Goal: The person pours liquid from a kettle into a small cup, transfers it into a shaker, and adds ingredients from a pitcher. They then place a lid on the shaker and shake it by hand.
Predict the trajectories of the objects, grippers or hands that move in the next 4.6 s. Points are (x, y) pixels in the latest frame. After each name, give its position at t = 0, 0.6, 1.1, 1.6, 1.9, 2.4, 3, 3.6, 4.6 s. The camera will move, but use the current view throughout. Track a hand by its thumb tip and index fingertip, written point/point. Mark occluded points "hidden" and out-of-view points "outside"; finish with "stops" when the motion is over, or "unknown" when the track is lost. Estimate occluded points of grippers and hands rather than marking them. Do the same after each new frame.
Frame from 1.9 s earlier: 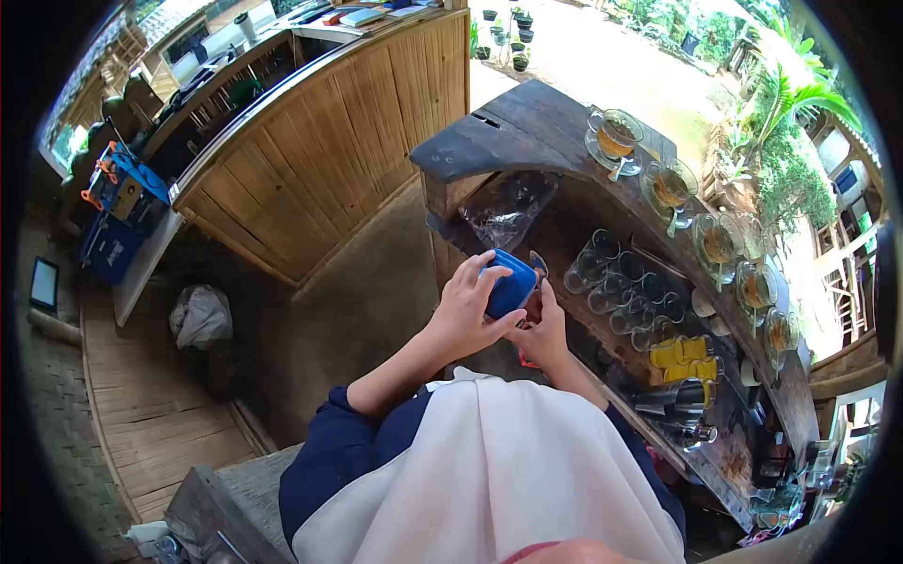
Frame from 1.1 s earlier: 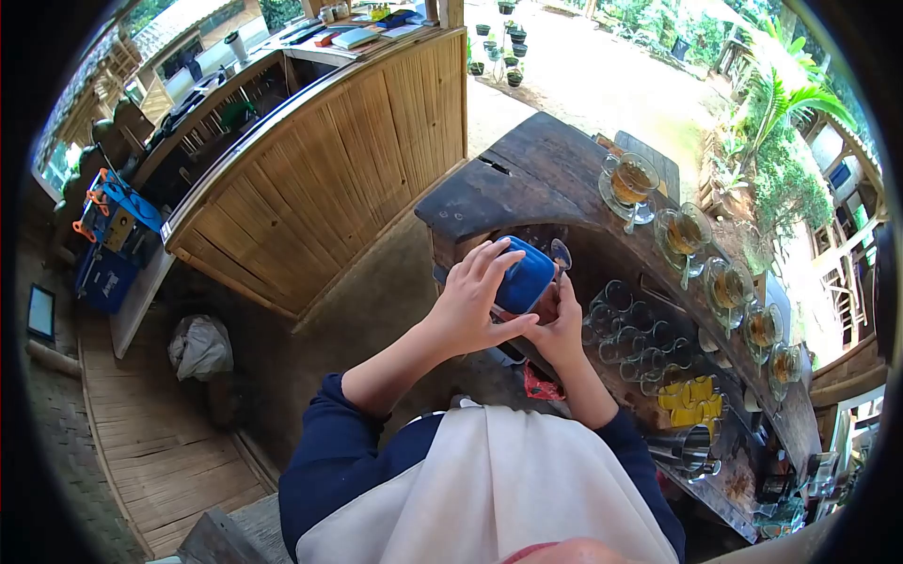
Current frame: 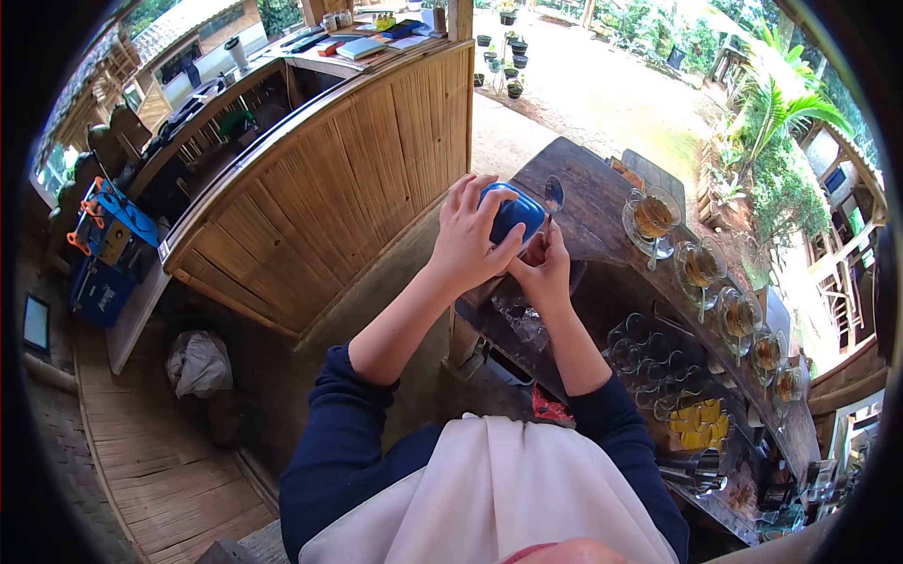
metal spoon: (550, 210) (548, 208) (551, 216) (583, 257) (587, 284) (565, 301) (553, 282) hidden hidden
left hand: (518, 230)/(510, 195) (516, 223)/(511, 192) (511, 221)/(510, 191) (507, 218)/(511, 191) (509, 219)/(512, 192) (505, 219)/(511, 192) (505, 220)/(511, 190) (504, 218)/(512, 190) (522, 226)/(517, 189)
right hand: (500, 252)/(529, 215) (496, 247)/(526, 213) (502, 254)/(536, 217) (573, 275)/(563, 257) (571, 300)/(564, 285) (551, 321)/(550, 310) (546, 294)/(549, 290) (543, 293)/(547, 290) (555, 314)/(560, 300)

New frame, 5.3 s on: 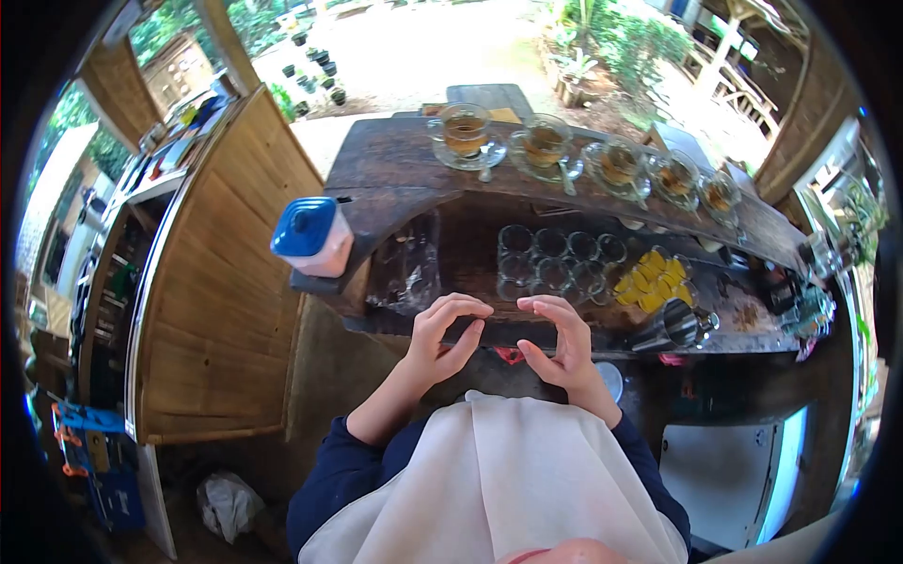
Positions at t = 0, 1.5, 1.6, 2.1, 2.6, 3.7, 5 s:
left hand: (475, 322)/(485, 312) (713, 394)/(719, 391) (711, 395)/(717, 393) (696, 411)/(703, 409) (705, 416)/(711, 415) (781, 343)/(783, 329) (781, 334)/(779, 316)
right hand: (520, 344)/(535, 303) (774, 390)/(770, 376) (775, 393)/(771, 377) (777, 418)/(767, 391) (773, 430)/(759, 408) (792, 332)/(799, 327) (775, 330)/(781, 318)

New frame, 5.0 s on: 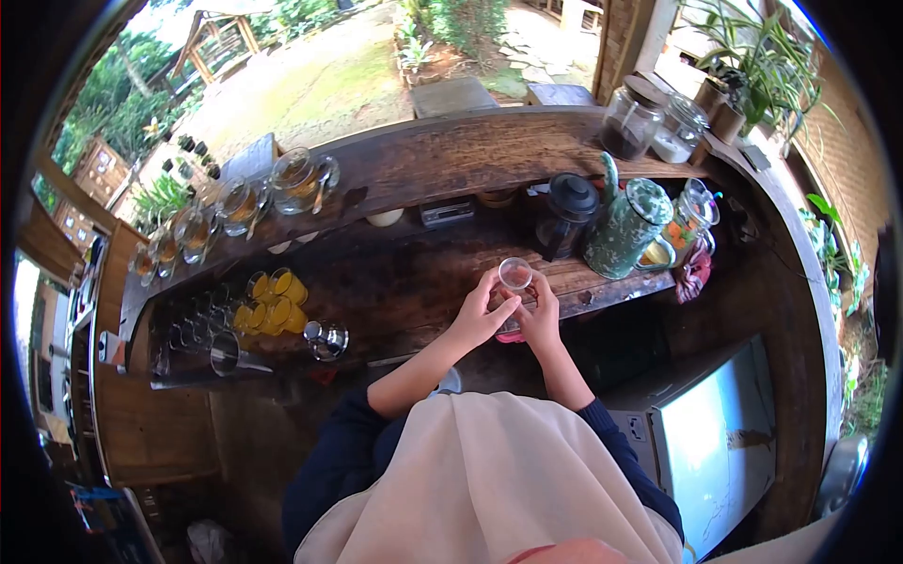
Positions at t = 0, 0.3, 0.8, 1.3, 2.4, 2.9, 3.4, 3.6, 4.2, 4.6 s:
small clear measuring cup: (515, 281) (464, 296) (436, 304) stops
green and white marbled kettle: (626, 228) (626, 228) (626, 228) (626, 228) (626, 228) (627, 228) (627, 237) (626, 244) (623, 260) (619, 269)
left hand: (516, 301)/(510, 270) (476, 307)/(464, 277) (447, 316)/(439, 292) (449, 317)/(438, 300) stops
right hand: (509, 295)/(520, 271) (466, 316)/(470, 288) (438, 321)/(442, 296) (559, 281)/(580, 261) (670, 232)/(666, 223) (671, 228)/(663, 218) (673, 236)/(664, 228) (669, 245)/(667, 236) (662, 258)/(660, 248) (662, 263)/(654, 249)

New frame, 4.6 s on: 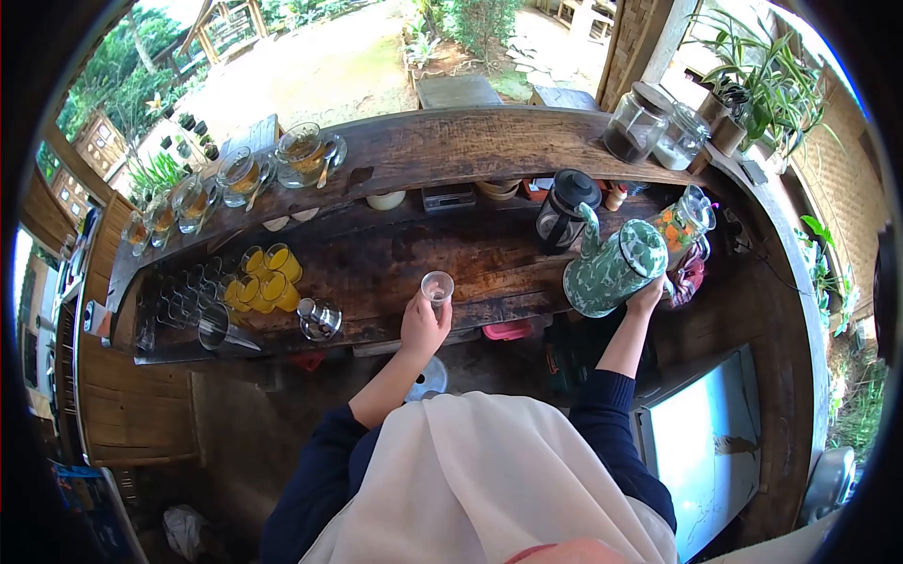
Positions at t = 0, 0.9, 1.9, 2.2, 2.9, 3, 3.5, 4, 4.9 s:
green and white marbled kettle: (615, 268) (601, 276) (565, 274) (555, 272) (537, 273) (535, 273) (524, 275) stops
right hand: (658, 264)/(651, 251) (665, 267)/(639, 244) (615, 245)/(587, 237) (600, 241)/(576, 240) (573, 241)/(558, 241) (569, 240)/(556, 242) (554, 236)/(546, 240) (552, 235)/(545, 238) (544, 231)/(539, 227)

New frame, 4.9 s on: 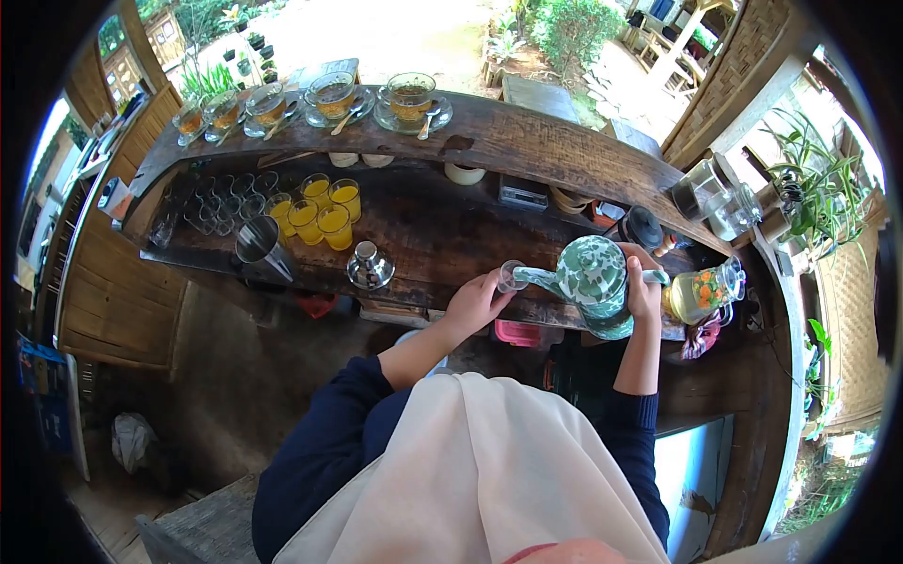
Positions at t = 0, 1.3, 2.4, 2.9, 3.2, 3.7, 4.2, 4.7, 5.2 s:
green and white marbled kettle: (594, 282) (594, 282) (596, 282) (598, 284) (601, 287) (617, 299) (624, 308) (646, 307) (662, 295)
right hand: (627, 253)/(617, 248) (628, 255)/(616, 248) (629, 256)/(618, 247) (633, 259)/(619, 251) (643, 262)/(621, 256) (674, 286)/(645, 270) (683, 309)/(661, 286) (703, 316)/(684, 290) (714, 316)/(699, 289)

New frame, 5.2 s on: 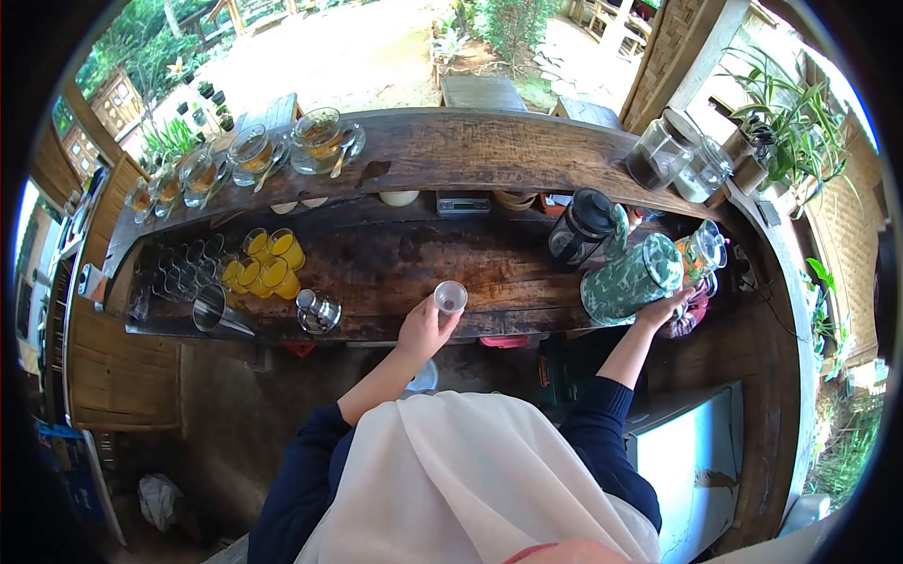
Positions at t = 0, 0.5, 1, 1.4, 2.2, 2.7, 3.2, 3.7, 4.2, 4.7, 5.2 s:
green and white marbled kettle: (629, 281) (634, 267) (636, 259) stops
left hand: (459, 315)/(445, 295) (459, 314)/(446, 298) (460, 313)/(445, 297) (460, 314)/(445, 300) (456, 318)/(446, 301) (453, 324)/(446, 294) (443, 339)/(434, 298) (362, 374)/(366, 359) (296, 368)/(299, 360) (239, 354)/(244, 351) (211, 332)/(217, 329)
right hand: (694, 293)/(674, 264) (689, 286)/(673, 265) (687, 280)/(673, 265) (674, 268)/(664, 261) (438, 314)/(461, 283) (441, 312)/(458, 292) (441, 312)/(456, 294) (440, 312)/(455, 296) stops

